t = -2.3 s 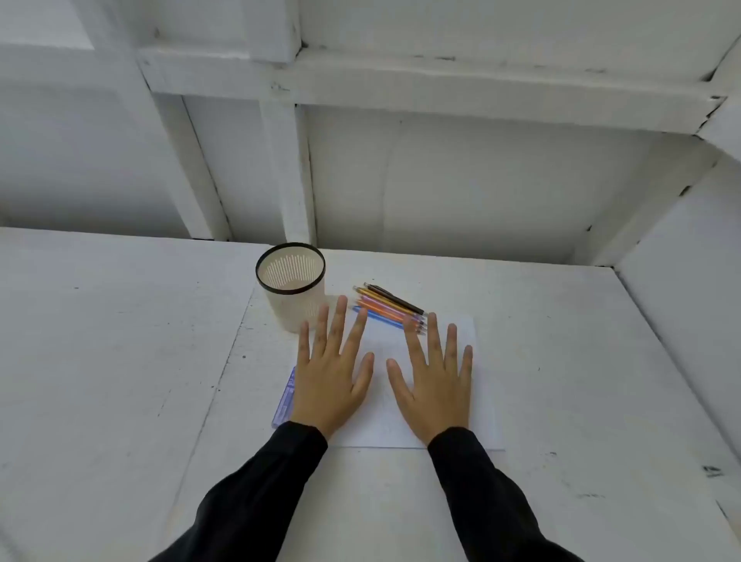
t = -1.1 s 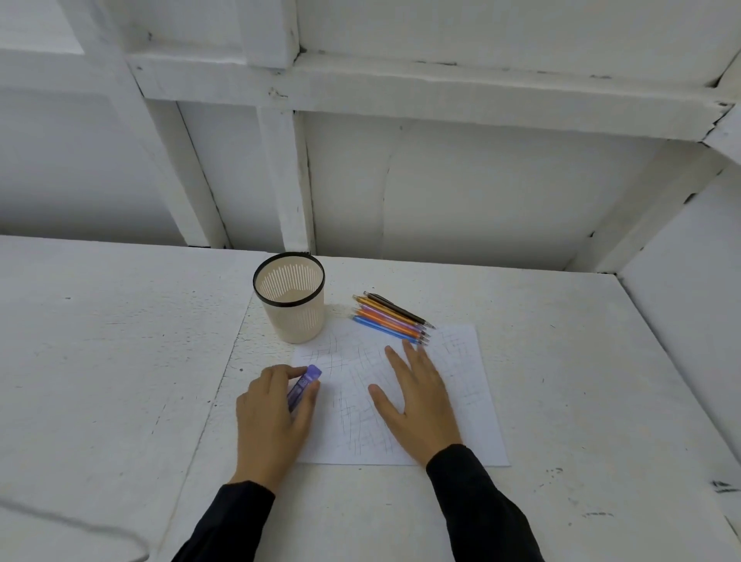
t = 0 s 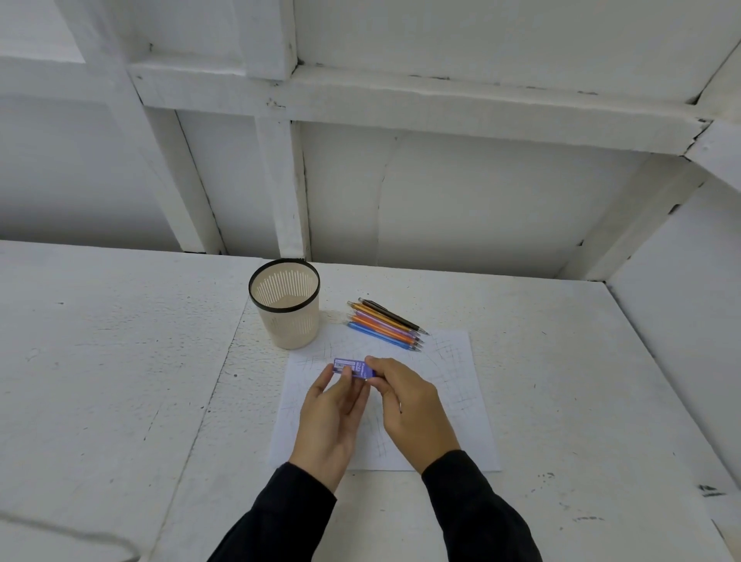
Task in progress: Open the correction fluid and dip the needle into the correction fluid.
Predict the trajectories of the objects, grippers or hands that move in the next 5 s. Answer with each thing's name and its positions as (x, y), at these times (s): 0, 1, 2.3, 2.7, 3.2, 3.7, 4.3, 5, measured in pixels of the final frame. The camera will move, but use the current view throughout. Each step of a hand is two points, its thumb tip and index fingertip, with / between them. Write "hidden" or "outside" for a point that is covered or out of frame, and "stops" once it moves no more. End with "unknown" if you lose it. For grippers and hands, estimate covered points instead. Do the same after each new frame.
purple lead refill case: (353, 369) (347, 350) (335, 373) (335, 373) (322, 372) (330, 370) (341, 395) (310, 394)
thin needle-like pencil lead: hidden hidden (366, 385) (367, 385) (381, 378) (388, 404) stops
left hand: (349, 372)/(340, 362) (339, 353)/(311, 328) (329, 377)/(309, 364) (330, 377)/(309, 364) (321, 378)/(304, 368) (325, 375)/(326, 366) (340, 399)/(340, 391) (310, 402)/(305, 401)
right hand: (367, 384)/(364, 362) (372, 374)/(366, 361) (376, 376)/(383, 358) (373, 382)/(383, 360) (401, 385)/(413, 363) (382, 397)/(394, 359) (365, 367)/(361, 349) (386, 351)/(391, 341)

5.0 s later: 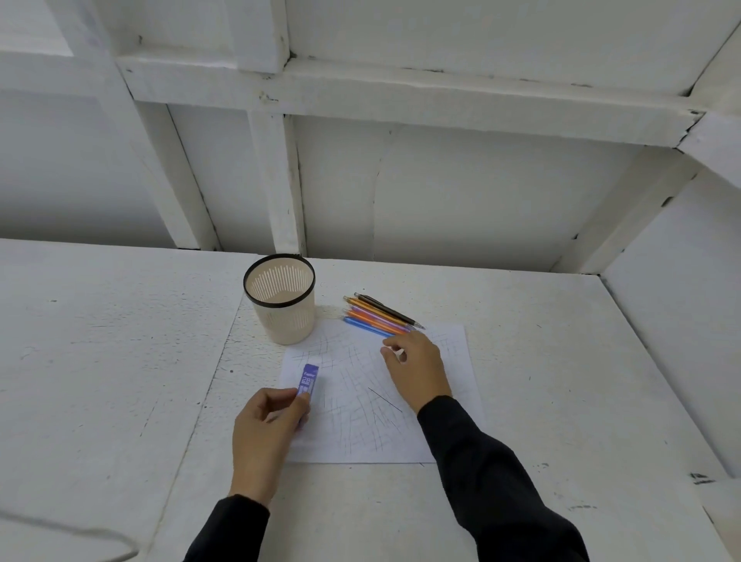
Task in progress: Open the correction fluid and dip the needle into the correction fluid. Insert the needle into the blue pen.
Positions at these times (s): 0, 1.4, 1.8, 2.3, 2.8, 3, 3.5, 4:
purple lead refill case: (306, 388) hidden hidden hidden hidden hidden hidden (287, 389)
blue mechanical pencil: (373, 329) (351, 350) (337, 364) (343, 374) (341, 378) (333, 375) (330, 376) (337, 387)
thin needle-like pencil lead: (386, 400) (386, 400) (386, 400) (386, 400) (386, 400) (384, 392) (379, 372) (375, 354)
small metal pencil tip cone: hidden (374, 339) (399, 346) (410, 351) (422, 356) stops
left hand: (306, 396)/(301, 395) (355, 358)/(354, 341) (336, 373)/(335, 356) (345, 381)/(344, 364) (343, 387)/(342, 370) (334, 384)/(331, 369) (332, 384)/(331, 369) (354, 382)/(358, 369)
right hand: (382, 344)/(387, 335) (375, 337)/(372, 328) (399, 346)/(397, 344) (372, 363)/(370, 360) (378, 362)/(377, 363) (370, 375)/(369, 377) (377, 386)/(383, 378) (382, 338)/(375, 340)

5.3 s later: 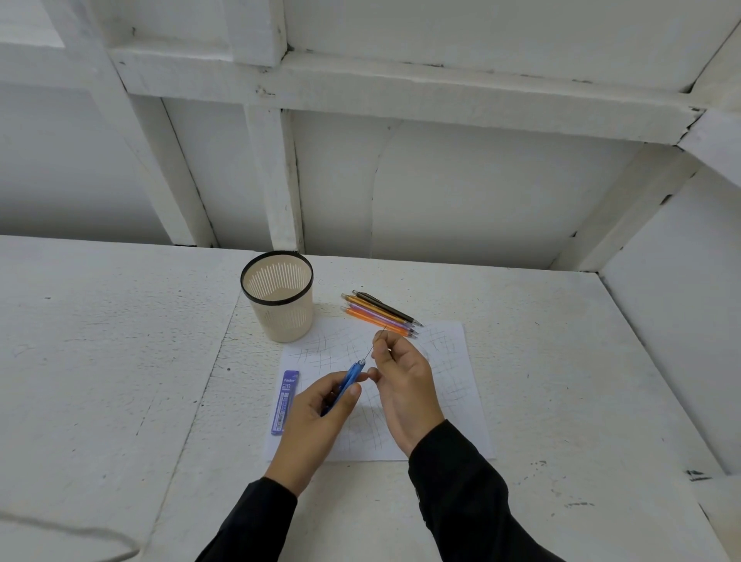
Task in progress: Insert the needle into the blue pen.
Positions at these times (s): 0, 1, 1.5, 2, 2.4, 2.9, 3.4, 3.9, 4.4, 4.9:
blue mechanical pencil: (345, 385) (328, 370) (322, 385) (326, 384) (334, 377) (333, 375) (338, 375) (329, 376) stops
small metal pencil tip cone: (426, 356) (426, 356) (426, 356) hidden hidden hidden hidden (423, 357) (353, 365) (353, 366)
left hand: (359, 384)/(366, 371) (338, 375)/(342, 357) (336, 382)/(336, 361) (340, 382)/(339, 364) (338, 386)/(341, 364) stops
right hand: (375, 343)/(365, 341) (355, 375)/(357, 372) (355, 364)/(350, 363) (353, 359)/(351, 353) (363, 365)/(357, 357) (357, 364)/(364, 342) (363, 363)/(363, 341) (421, 352)/(427, 335) (358, 369)/(354, 362) (355, 363)/(361, 345)

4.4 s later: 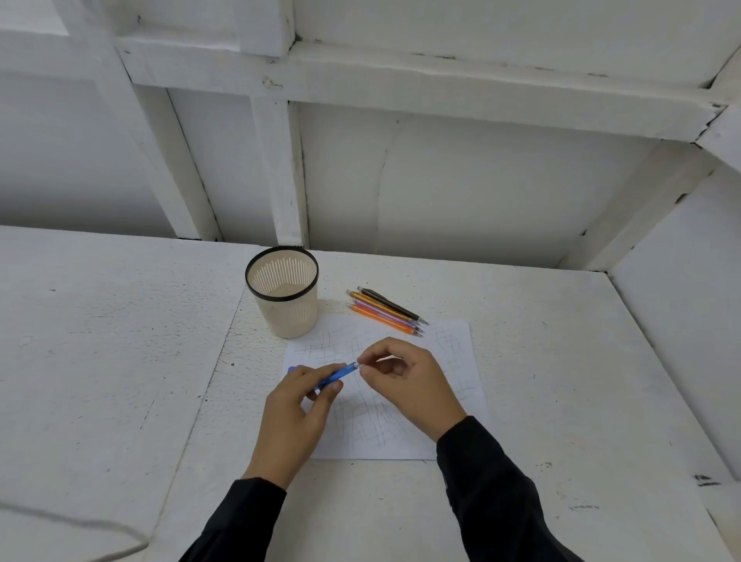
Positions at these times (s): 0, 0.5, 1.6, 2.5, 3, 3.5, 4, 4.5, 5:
blue mechanical pencil: (335, 375) (334, 376) (296, 362) (294, 371) (314, 371) (380, 360) (506, 401) (466, 430) (489, 424)
left hand: (339, 385)/(341, 364) (340, 384)/(343, 364) (243, 346)/(274, 368) (241, 354)/(274, 377) (287, 332)/(333, 355) (350, 355)/(346, 323) (366, 377)/(351, 336) stops
right hand: (363, 367)/(359, 360) (360, 362)/(366, 344) (380, 364)/(355, 370) (363, 379)/(348, 375) (334, 405)/(335, 395) (365, 390)/(368, 385) (459, 390)/(459, 392) (424, 435)/(422, 438) (444, 429)/(443, 432)

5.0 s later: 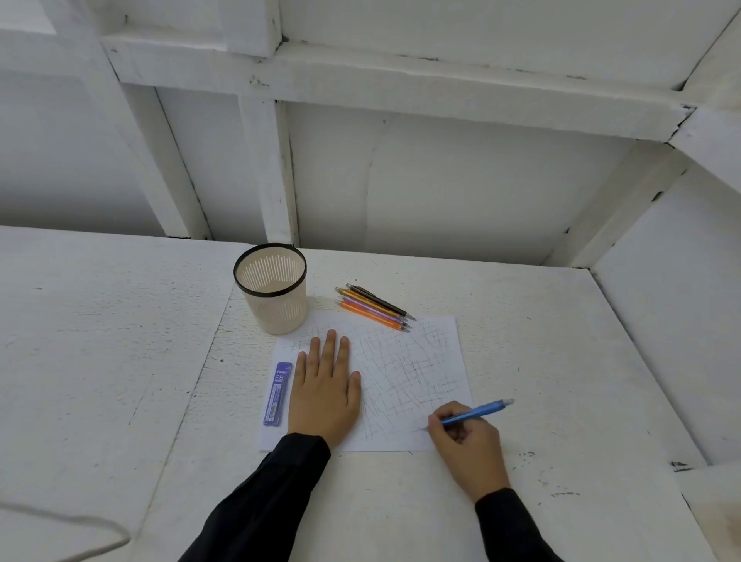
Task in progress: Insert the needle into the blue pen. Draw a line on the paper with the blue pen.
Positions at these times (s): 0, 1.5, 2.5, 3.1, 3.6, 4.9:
purple lead refill case: (278, 394) (278, 372) (271, 370) (329, 349) (346, 349) (328, 342)
blue mechanical pencil: (472, 414) (373, 372) (302, 364) (304, 343) stops
left hand: (354, 371)/(339, 332) (309, 390)/(294, 353) (283, 373)/(258, 344) (317, 356)/(306, 334) (339, 354)/(335, 345) (308, 342)/(294, 321)
right hand: (430, 420)/(429, 423) (354, 400)/(368, 384) (289, 384)/(304, 374) (347, 349)/(344, 333) (368, 352)/(361, 335) (361, 362)/(350, 349)

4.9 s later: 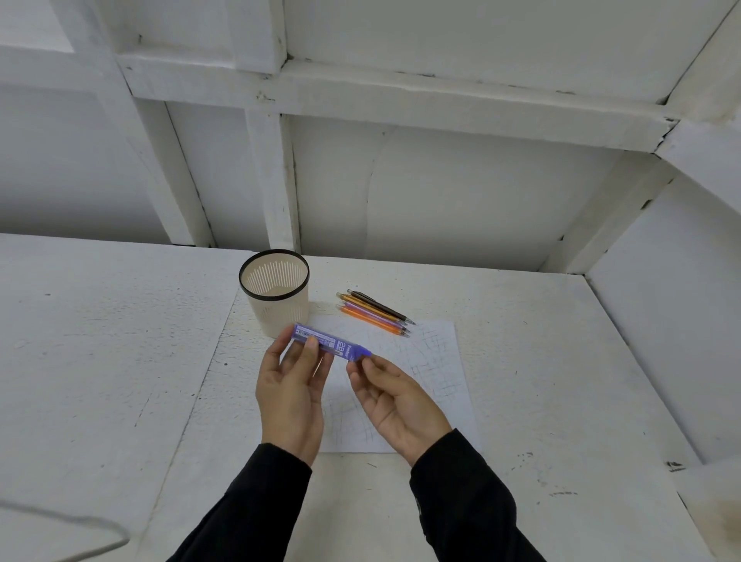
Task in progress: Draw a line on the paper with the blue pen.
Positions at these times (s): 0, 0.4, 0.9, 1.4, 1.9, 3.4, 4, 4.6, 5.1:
left hand: (311, 343)/(297, 324) (320, 335)/(305, 313) (315, 358)/(302, 343) (313, 357)/(303, 346) (314, 358)/(306, 346) (317, 357)/(311, 345) stops
right hand: (363, 362)/(353, 350) (361, 363)/(352, 349) (360, 356)/(370, 349) (364, 354)/(377, 345) (372, 354)/(380, 349) (373, 359)/(392, 346) (366, 360)/(380, 347) (367, 361)/(375, 348) (371, 366)/(382, 347)

